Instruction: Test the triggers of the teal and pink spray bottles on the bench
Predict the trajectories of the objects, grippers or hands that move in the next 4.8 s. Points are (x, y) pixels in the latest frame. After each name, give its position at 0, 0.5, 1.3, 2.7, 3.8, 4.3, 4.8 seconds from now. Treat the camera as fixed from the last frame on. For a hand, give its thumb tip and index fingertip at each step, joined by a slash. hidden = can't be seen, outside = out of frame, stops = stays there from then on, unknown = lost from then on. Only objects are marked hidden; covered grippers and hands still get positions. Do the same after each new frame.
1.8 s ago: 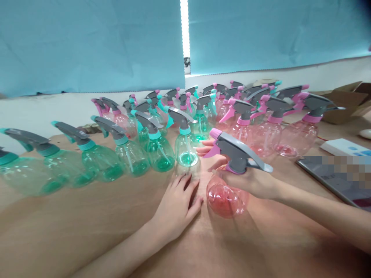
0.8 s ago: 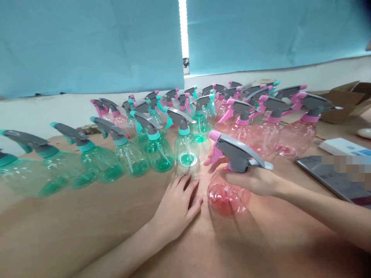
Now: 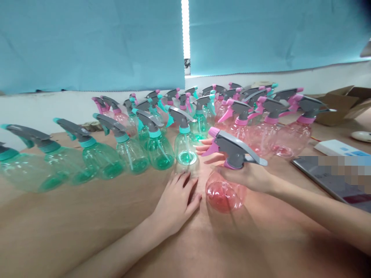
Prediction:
pink spray bottle with grey head: (229, 175) (227, 175) (221, 154) (212, 132) stops
pink spray bottle with grey head: (239, 128) (239, 128) (239, 128) (239, 128) (248, 133) (256, 160) (250, 199)
left hand: (200, 194)/(199, 179) (200, 195)/(199, 182) (198, 195)/(197, 182) (197, 192)/(196, 180) (213, 178)/(216, 172) (244, 192)/(228, 152) (243, 229)/(236, 180)
right hand: (215, 170)/(201, 150) (211, 173)/(221, 167) (211, 162)/(219, 151) (260, 139)/(261, 138) (238, 138)/(243, 127) (246, 167)/(252, 153) (234, 199)/(220, 159)

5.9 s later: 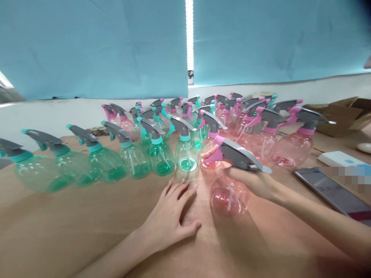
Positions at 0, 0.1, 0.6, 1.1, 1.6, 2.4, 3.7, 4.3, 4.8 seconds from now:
pink spray bottle with grey head: (233, 181) (233, 180) (233, 180) (228, 180) (227, 182) (227, 204) (222, 185) stops
right hand: (226, 172)/(234, 170) (228, 172)/(241, 169) (229, 173)/(241, 169) (225, 173)/(209, 164) (217, 173)/(202, 157) (225, 203)/(201, 183) (214, 185)/(219, 189) (222, 183)/(234, 186) (220, 181)/(223, 181)

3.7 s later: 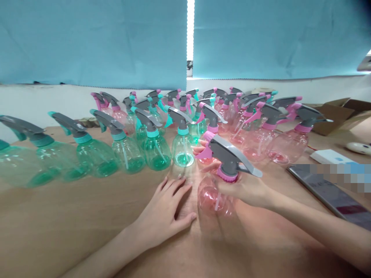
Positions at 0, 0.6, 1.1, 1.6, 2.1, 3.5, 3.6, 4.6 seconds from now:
right hand: (212, 181)/(217, 184) (221, 179)/(234, 181) (218, 176)/(221, 177) (214, 177)/(210, 176) (217, 177)/(222, 179) (217, 178)/(215, 177) (221, 177)/(227, 180) (217, 177)/(213, 176)

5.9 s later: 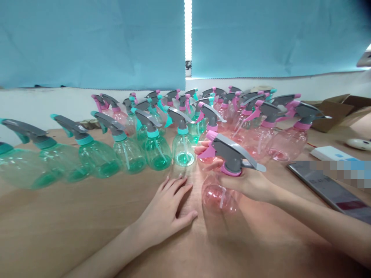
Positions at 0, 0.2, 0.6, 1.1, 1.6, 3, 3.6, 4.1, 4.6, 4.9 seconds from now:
right hand: (219, 176)/(213, 172) (219, 176)/(214, 172) (216, 177)/(205, 168) (222, 176)/(232, 177) (220, 176)/(217, 174) (218, 175)/(211, 172) (219, 175)/(201, 154) (223, 175)/(220, 173) (223, 174)/(225, 176) (221, 176)/(202, 161)

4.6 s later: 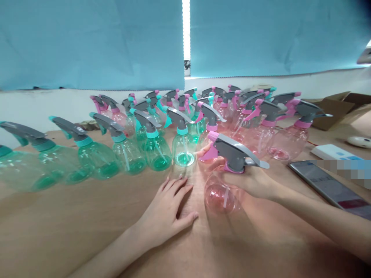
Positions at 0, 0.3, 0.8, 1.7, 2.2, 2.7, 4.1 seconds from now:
pink spray bottle with grey head: (228, 177) (228, 177) (227, 176) (227, 176) (231, 178) hidden (239, 131)
left hand: (196, 214)/(194, 186) (196, 213)/(194, 186) (197, 214)/(194, 186) (196, 214)/(194, 186) (196, 210)/(195, 186) (211, 198)/(212, 184) (228, 187)/(232, 178)
right hand: (224, 175)/(225, 176) (221, 176)/(202, 161) (219, 172)/(221, 175) (215, 170)/(207, 167) (212, 180)/(213, 167) unknown

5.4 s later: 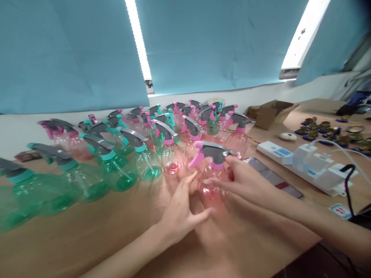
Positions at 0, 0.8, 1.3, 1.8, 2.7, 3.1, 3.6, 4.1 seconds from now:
pink spray bottle with grey head: (215, 175) (137, 225) (148, 201) (155, 196) (160, 194) (154, 195) (155, 195) (157, 194)
left hand: (209, 209)/(198, 175) (163, 255)/(159, 205) (157, 234)/(157, 207) (155, 231)/(157, 207) (154, 228)/(158, 206) stops
right hand: (211, 179)/(226, 177) (129, 219)/(127, 207) (157, 189)/(160, 188) (162, 191)/(173, 183) (161, 187)/(149, 174) (157, 189)/(138, 173) (157, 190)/(138, 176) (161, 190)/(146, 182)

